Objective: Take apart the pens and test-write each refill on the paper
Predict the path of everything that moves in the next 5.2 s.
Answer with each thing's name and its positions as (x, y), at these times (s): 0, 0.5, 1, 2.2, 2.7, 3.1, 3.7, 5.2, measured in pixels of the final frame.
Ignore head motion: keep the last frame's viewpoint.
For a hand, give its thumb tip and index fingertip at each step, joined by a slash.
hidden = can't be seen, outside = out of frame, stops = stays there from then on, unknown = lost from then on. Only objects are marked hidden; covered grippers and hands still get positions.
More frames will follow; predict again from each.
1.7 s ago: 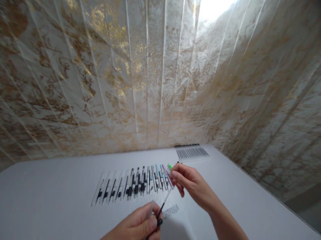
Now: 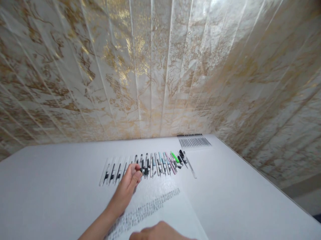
clear pen with black end cap: (133, 175) (138, 177) (150, 189) (152, 189) (154, 191) (152, 188) (154, 192) (158, 196)
left hand: (141, 169)/(141, 170) (145, 175)/(145, 175) (156, 189)/(159, 188) (159, 190)/(163, 194) (154, 191)/(157, 198) (152, 187)/(155, 195) (153, 191)/(156, 199) (152, 197)/(157, 202)

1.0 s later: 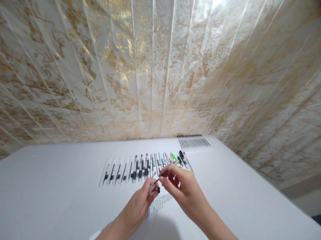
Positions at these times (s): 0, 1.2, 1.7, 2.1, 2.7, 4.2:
clear pen with black end cap: (150, 190) (153, 191) (154, 192) (152, 189) (154, 193) (158, 198)
left hand: (156, 190)/(159, 190) (160, 191)/(163, 195) (154, 192)/(157, 199) (152, 189)/(155, 196) (153, 192)/(156, 200) (152, 198)/(157, 204)
right hand: (160, 178)/(160, 181) (162, 189)/(157, 190) (157, 182)/(162, 196) (156, 181)/(163, 196) (155, 188)/(165, 197) (162, 192)/(169, 204)

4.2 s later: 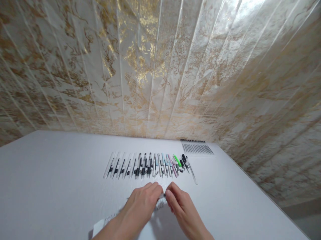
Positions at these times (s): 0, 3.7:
clear pen with black end cap: (160, 196) (194, 189)
left hand: (154, 196)/(158, 202) (151, 217)/(162, 194)
right hand: (166, 190)/(171, 204) (181, 185)/(178, 183)

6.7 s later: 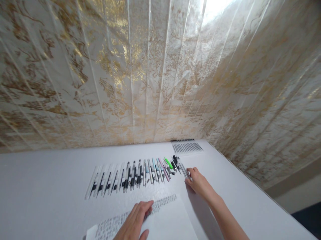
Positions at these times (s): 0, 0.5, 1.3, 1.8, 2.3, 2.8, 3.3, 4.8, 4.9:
clear pen with black end cap: (91, 183) (91, 183) (83, 179) (78, 176) (89, 185) (135, 188) (142, 198) (124, 179) (124, 179)
black ink refill: hidden hidden hidden hidden hidden (143, 178) (159, 177) (186, 175) (186, 175)
right hand: (189, 179)/(186, 173) (185, 175)/(182, 169) (171, 190)/(164, 184) (172, 191)/(164, 183) (169, 193)/(161, 187) (142, 180)/(144, 183) (168, 156)/(170, 164) (144, 195)/(138, 199) (147, 192)/(138, 192)

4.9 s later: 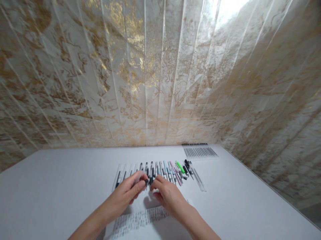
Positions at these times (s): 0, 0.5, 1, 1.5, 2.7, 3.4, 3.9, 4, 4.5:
clear pen with black end cap: (139, 178) (138, 179) (143, 184) (147, 189) (151, 195) (149, 192) (151, 194) stops
left hand: (147, 180)/(147, 184) (148, 180)/(147, 184) (152, 186)/(149, 193) (156, 191)/(159, 194) (153, 197)/(157, 200) (149, 193)/(151, 199) (150, 197)/(154, 201) stops
right hand: (159, 193)/(151, 193) (156, 192)/(151, 191) (154, 189)/(153, 189) (155, 182)/(156, 182) (155, 185)/(160, 200) (154, 191)/(161, 199) (156, 187)/(161, 201) (156, 191)/(157, 192) (156, 187)/(162, 198)

